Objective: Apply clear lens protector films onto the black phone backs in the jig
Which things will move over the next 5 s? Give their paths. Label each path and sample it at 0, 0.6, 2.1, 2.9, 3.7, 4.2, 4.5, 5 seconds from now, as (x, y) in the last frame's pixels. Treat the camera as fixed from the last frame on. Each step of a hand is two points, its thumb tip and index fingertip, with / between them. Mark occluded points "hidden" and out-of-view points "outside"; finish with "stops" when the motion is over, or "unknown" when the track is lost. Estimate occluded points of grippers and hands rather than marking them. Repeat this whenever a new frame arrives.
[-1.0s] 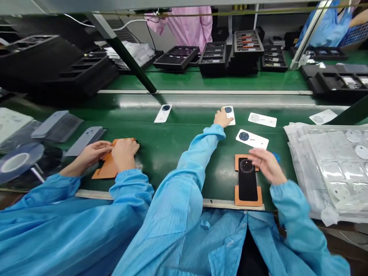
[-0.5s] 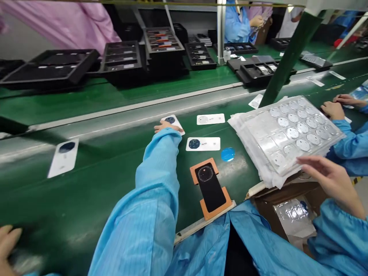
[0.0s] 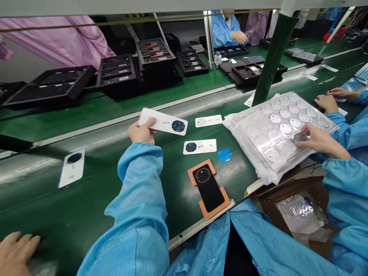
white phone back cover: (163, 122) (161, 190) (185, 186) (190, 186) (181, 177) (209, 184) stops
round camera lens cover: (300, 139) (200, 176) hidden (192, 179) (192, 179) hidden hidden hidden
left hand: (155, 122)/(152, 120) (138, 195)/(144, 182) (183, 186)/(195, 182) (191, 187)/(198, 175) (180, 185)/(184, 174) (201, 189)/(207, 179) (201, 187)/(206, 176) (203, 195)/(207, 180)
right hand: (297, 143)/(299, 134) (207, 175)/(203, 176) (196, 181)/(195, 181) (199, 177)/(196, 179) (229, 154)/(232, 156) (219, 181)/(205, 179) (216, 179)/(204, 176) (218, 184)/(203, 177)

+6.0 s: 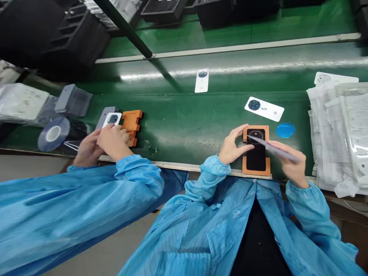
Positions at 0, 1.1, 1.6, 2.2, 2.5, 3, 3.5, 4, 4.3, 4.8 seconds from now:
white phone back cover: (273, 149) (279, 129) (278, 119) (233, 143) (242, 121) (311, 69) stops
white phone back cover: (202, 81) (202, 81) (202, 81) (202, 81) (202, 81) (222, 77) (235, 69) (235, 102) (233, 124) (227, 124)
round camera lens cover: hidden hidden hidden hidden hidden hidden hidden outside outside (314, 137)
left hand: (254, 148)/(252, 129) (254, 135)/(250, 139) (248, 130)/(246, 130) (244, 140)/(245, 143) (250, 135)/(245, 134) (229, 87)/(218, 77) (236, 74)/(232, 70) (223, 93)/(227, 90) (224, 112)/(232, 107) (221, 125)/(224, 116)
right hand: (277, 153)/(270, 144) (259, 141)/(265, 134) (256, 134)/(262, 131) (259, 142)/(258, 144) (252, 139)/(257, 139) (244, 113)/(247, 116) outside outside outside (312, 140)/(318, 135)

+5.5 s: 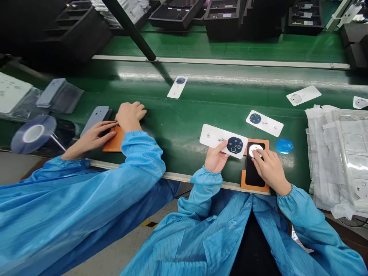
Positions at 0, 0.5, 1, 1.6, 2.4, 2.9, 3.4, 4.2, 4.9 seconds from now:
white phone back cover: (224, 141) (234, 145) (239, 146) (245, 150) (259, 155) (242, 138) (262, 163) (258, 164) (257, 164)
left hand: (230, 141)/(225, 134) (247, 147)/(239, 142) (252, 150)/(246, 150) (247, 150)/(251, 150) (263, 162)/(265, 148) (241, 138)/(240, 133) (253, 162)/(261, 158) (249, 159)/(255, 155) (245, 170)/(255, 161)
right hand: (255, 158)/(253, 152) (255, 161)/(252, 156) (256, 160)/(251, 157) (256, 153)/(255, 151) (263, 150)/(260, 150) (293, 144)/(297, 153) (271, 166)/(263, 158) (263, 162)/(257, 150) (265, 174)/(257, 155)

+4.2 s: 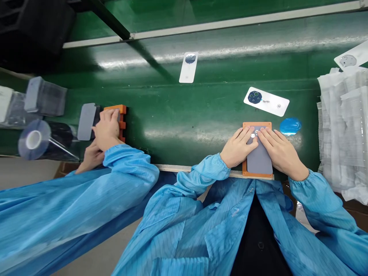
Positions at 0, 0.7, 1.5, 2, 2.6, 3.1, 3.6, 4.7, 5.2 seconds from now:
white phone back cover: (259, 150) (257, 150) (294, 135) (356, 58) stops
white phone back cover: (266, 101) (266, 101) (266, 101) (260, 96) (253, 90) (233, 87) (221, 109) (208, 115) (206, 118)
round camera lens cover: hidden hidden hidden hidden outside outside (297, 143) (257, 135) (256, 136)
left hand: (249, 145)/(255, 139) (246, 156)/(256, 146) (268, 144)/(260, 146) unknown
right hand: (265, 146)/(258, 134) (268, 159)/(258, 140) (270, 141)/(278, 138) (286, 107)/(274, 115) outside unknown

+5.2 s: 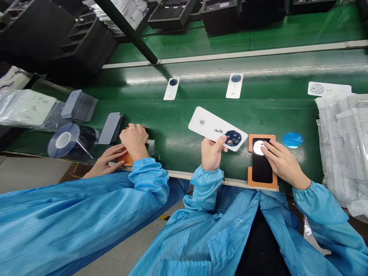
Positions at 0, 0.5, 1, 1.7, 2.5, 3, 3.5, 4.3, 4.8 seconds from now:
white phone back cover: (218, 129) (224, 131) (227, 132) (252, 143) (253, 137) (264, 156) (266, 158) (263, 159) (263, 159)
left hand: (228, 136)/(225, 134) (235, 140)/(230, 138) (236, 140)/(231, 137) (253, 147)/(259, 140) (249, 139)/(253, 134) (255, 156)/(264, 147) (253, 156)/(261, 150) (250, 159)/(258, 153) (251, 167)/(258, 159)
right hand: (268, 157)/(258, 149) (276, 146)/(261, 147) (267, 134)/(261, 145) (263, 143)/(261, 145) (274, 140)/(273, 141) (287, 153)/(285, 144) (278, 160)/(266, 154) (269, 159)/(260, 145) (271, 171)/(263, 152)

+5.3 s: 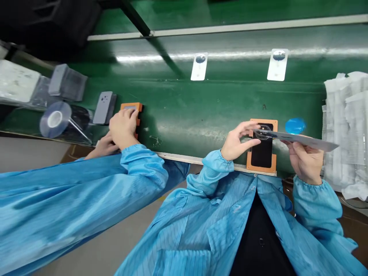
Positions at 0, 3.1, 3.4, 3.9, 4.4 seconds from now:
white phone back cover: (296, 139) outside stops
white phone back cover: (278, 64) (234, 107) (222, 112) (224, 112) (266, 125)
left hand: (259, 141)/(258, 126) (244, 115)/(242, 113) (234, 118)/(229, 115) (229, 115)/(232, 115) (267, 127)/(269, 124)

